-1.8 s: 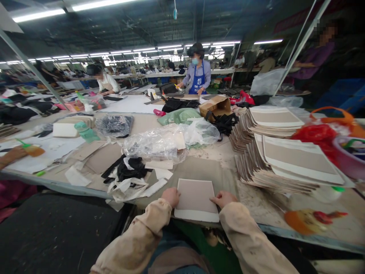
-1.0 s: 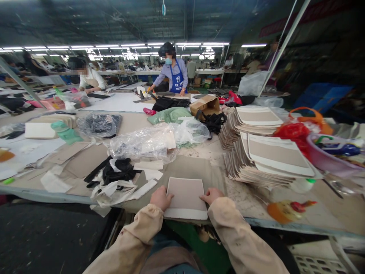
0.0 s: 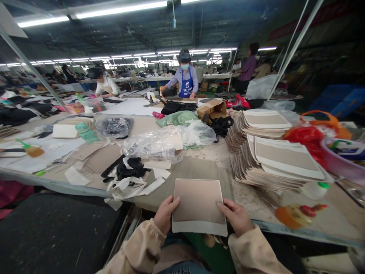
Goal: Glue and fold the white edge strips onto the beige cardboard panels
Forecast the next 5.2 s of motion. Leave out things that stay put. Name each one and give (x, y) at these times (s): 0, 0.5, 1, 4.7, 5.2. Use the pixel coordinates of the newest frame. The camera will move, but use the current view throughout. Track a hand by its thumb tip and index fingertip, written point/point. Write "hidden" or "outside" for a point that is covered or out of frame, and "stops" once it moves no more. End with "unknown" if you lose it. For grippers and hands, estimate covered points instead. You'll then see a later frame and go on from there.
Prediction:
beige cardboard panel with white border: (198, 205) (202, 215) (205, 224) hidden hidden
left hand: (180, 199)/(184, 197) (189, 209)/(188, 206) (189, 216)/(189, 210) unknown
right hand: (218, 203)/(214, 200) (217, 206)/(213, 203) (222, 215)/(217, 209) unknown

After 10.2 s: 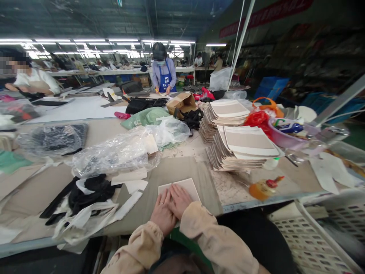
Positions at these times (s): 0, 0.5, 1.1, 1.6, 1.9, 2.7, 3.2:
beige cardboard panel with white border: (180, 198) (179, 201) (183, 201) stops
amber glue bottle with red nozzle: (263, 189) (263, 189) (244, 191) (227, 193) (187, 193) (175, 190) (203, 186)
left hand: (176, 210)/(178, 194) (178, 211)/(177, 194) (179, 215)/(176, 197) (178, 217)/(176, 204) stops
right hand: (168, 202)/(170, 187) (194, 199)/(197, 186) unknown

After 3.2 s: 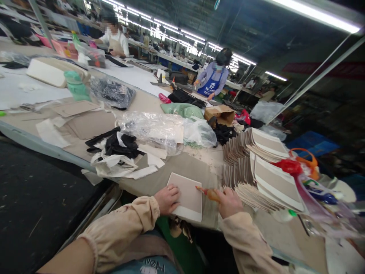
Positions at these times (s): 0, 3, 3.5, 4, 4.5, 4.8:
amber glue bottle with red nozzle: (213, 195) (247, 214) stops
white edge strip: hidden hidden hidden (147, 155) (168, 184) (176, 191)
spare white edge strip: hidden hidden hidden (154, 154) (167, 172) (154, 165)
left hand: (179, 204)/(183, 196) (150, 159)/(149, 155) (152, 153)/(152, 155) (145, 152)/(142, 152) (164, 183)/(158, 174) (154, 163)/(152, 158)

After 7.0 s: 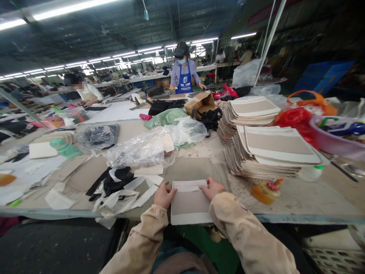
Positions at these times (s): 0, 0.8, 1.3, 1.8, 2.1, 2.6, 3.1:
beige cardboard panel with white border: (190, 202) (191, 203) (193, 202) (197, 201) (198, 203) (203, 204) (205, 206)
white edge strip: (189, 186) (189, 186) (188, 185) (191, 183) (193, 183) (196, 185) (197, 186)
left hand: (174, 189)/(169, 183) (175, 188)/(173, 190) (175, 188)/(172, 189) (176, 187)/(173, 186) (177, 188)/(174, 188) (184, 188)/(184, 187) (187, 190)/(186, 187)
right hand: (201, 186)/(206, 185) (201, 186)/(206, 183) (203, 183)/(207, 175) (206, 180)/(206, 176) (208, 180)/(207, 175) (213, 180)/(210, 176) (214, 178)/(211, 182)

